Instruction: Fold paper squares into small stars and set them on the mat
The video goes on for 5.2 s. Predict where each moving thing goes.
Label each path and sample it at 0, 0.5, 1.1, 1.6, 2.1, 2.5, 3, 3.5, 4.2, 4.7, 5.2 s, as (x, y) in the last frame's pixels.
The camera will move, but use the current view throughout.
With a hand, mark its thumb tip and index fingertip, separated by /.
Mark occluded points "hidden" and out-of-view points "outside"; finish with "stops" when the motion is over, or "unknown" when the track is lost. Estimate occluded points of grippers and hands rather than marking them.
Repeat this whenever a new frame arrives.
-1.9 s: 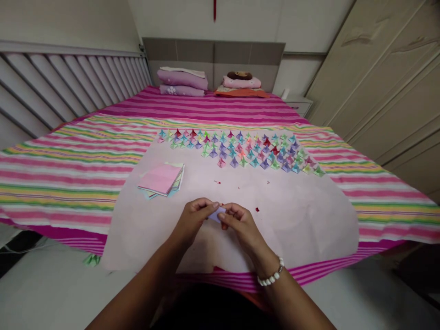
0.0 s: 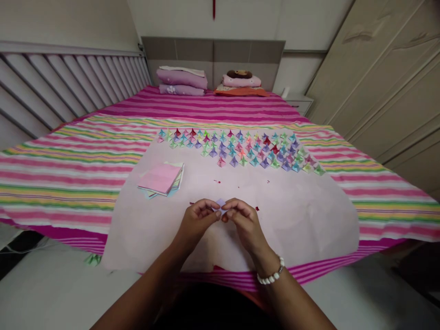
lavender folded paper star: (221, 207) (221, 209) (219, 210) (220, 210) (220, 210) (221, 211) (225, 206) (223, 205) (219, 187) stops
left hand: (224, 213)/(220, 210) (221, 213)/(224, 206) (217, 211)/(219, 209) (218, 211)/(219, 209) (219, 211)/(216, 215) (219, 206)/(217, 214) (219, 210)/(223, 209) (218, 205)/(220, 207) (215, 190)/(219, 191) (214, 188)/(217, 188) (214, 189)/(212, 189)
right hand: (226, 212)/(224, 209) (222, 213)/(225, 204) (223, 210)/(218, 208) (222, 210)/(221, 211) (223, 211)/(222, 212) (225, 207)/(225, 206) (229, 203)/(233, 203) (225, 202)/(229, 202) (222, 189)/(222, 186) (223, 188)/(219, 189) (222, 189)/(221, 190)

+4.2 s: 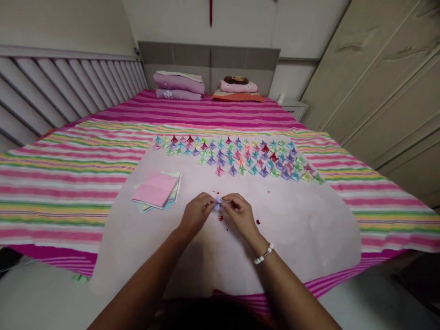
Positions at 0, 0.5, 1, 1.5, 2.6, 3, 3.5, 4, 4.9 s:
lavender folded paper star: (219, 202) (216, 201) (216, 201) (217, 202) (215, 202) (198, 179) (161, 155) stops
pink paper square: (155, 189) (155, 189) (155, 189) (155, 189) (155, 189) (155, 189) (155, 189) (155, 189) (165, 188)
left hand: (214, 204)/(218, 205) (213, 200)/(216, 201) (212, 200)/(211, 201) (211, 204)/(216, 200) (210, 205)/(213, 208) (192, 184)/(195, 184) (158, 158)/(159, 159) (157, 155)/(159, 155) (168, 182)/(165, 179)
right hand: (221, 203)/(222, 200) (222, 201)/(218, 201) (221, 201)/(220, 202) (224, 204)/(218, 202) (222, 202)/(215, 197) (224, 198)/(222, 191) stops

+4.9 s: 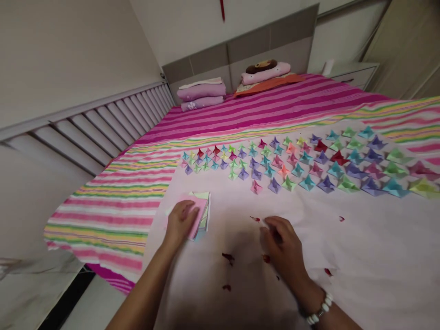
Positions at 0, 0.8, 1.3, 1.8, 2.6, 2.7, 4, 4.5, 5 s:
pink paper square: (195, 213) (188, 214) (188, 214) (147, 215) (226, 311) (226, 305) (239, 303) (238, 314) (219, 299)
left hand: (196, 207)/(194, 202) (196, 227)/(188, 212) (191, 227)/(185, 210) (139, 219)/(143, 216) (224, 259)/(231, 255) (224, 265)/(232, 261) (230, 279)/(211, 236) (238, 272)/(245, 249) (231, 270)/(234, 242)
right hand: (266, 227)/(264, 222) (267, 231)/(264, 225) (267, 231)/(264, 224) (267, 232)/(264, 226) (258, 266)/(252, 256) (260, 273)/(259, 268) (270, 281)/(277, 234) (264, 280)/(266, 267) (270, 305)/(249, 287)

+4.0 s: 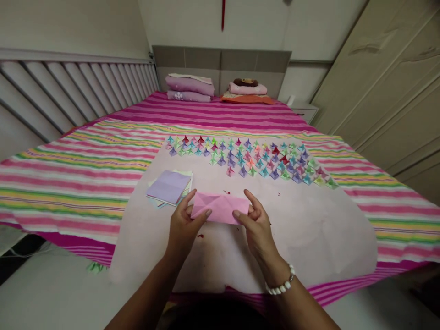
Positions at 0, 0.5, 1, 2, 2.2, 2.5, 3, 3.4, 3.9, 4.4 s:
pink paper square: (220, 208) (219, 212) (210, 205) (217, 209) (223, 212) (224, 214) (227, 218) (230, 224) (232, 226) (228, 224)
left hand: (211, 210)/(197, 192) (217, 207)/(221, 199) (213, 205)/(214, 195) (225, 216)/(222, 219) (226, 217)/(217, 209) (221, 215)/(215, 207) (222, 217)/(221, 211) (226, 219)/(223, 221) (226, 218)/(220, 228) (223, 218)/(217, 230)
right hand: (235, 210)/(242, 191) (232, 210)/(233, 206) (233, 226)/(223, 212) (224, 216)/(226, 206) (226, 214)/(230, 218) (225, 215)/(225, 209) (224, 217)/(227, 212) (225, 215)/(229, 212) (242, 199)/(242, 206) (232, 210)/(230, 205)

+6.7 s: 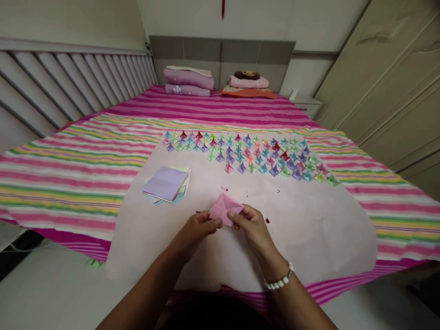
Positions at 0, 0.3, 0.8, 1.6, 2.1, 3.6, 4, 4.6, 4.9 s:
pink paper square: (225, 209) (221, 214) (219, 220) (229, 209) (226, 208) (219, 212) (223, 211) (224, 215) (225, 216)
left hand: (220, 217)/(224, 216) (224, 214)/(223, 211) (222, 207)/(219, 212) (225, 216)/(228, 211) (222, 215)/(223, 217) (222, 211)/(221, 219) (217, 209)/(214, 200) (221, 220)/(222, 208) (221, 218)/(225, 213)
right hand: (228, 213)/(231, 217) (223, 218)/(225, 220) (218, 223)/(219, 227) (231, 216)/(236, 199) (234, 218)/(237, 213) (227, 219)/(227, 220) (231, 215)/(231, 214) (229, 219)/(229, 211) (228, 218)/(225, 213)

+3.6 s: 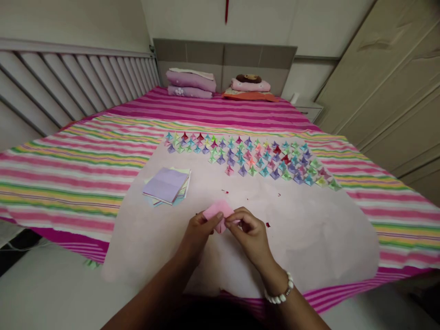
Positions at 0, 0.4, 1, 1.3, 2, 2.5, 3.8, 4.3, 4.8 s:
pink paper square: (219, 214) (223, 213) (224, 217) (225, 219) (223, 217) (225, 215) (228, 225) (227, 216) (224, 218)
left hand: (223, 213)/(221, 221) (218, 211)/(215, 202) (222, 222)/(223, 210) (221, 220)/(225, 216) (230, 226)/(228, 211) (224, 219)/(220, 227) (224, 225)/(217, 233) (231, 220)/(231, 216) (224, 222)/(227, 215)
right hand: (227, 221)/(227, 223) (231, 218)/(232, 216) (229, 221)/(229, 213) (228, 220)/(226, 215) (231, 219)/(234, 221) (230, 217)/(232, 223) (229, 222)/(227, 224) (230, 219)/(226, 222) (233, 221)/(225, 221)

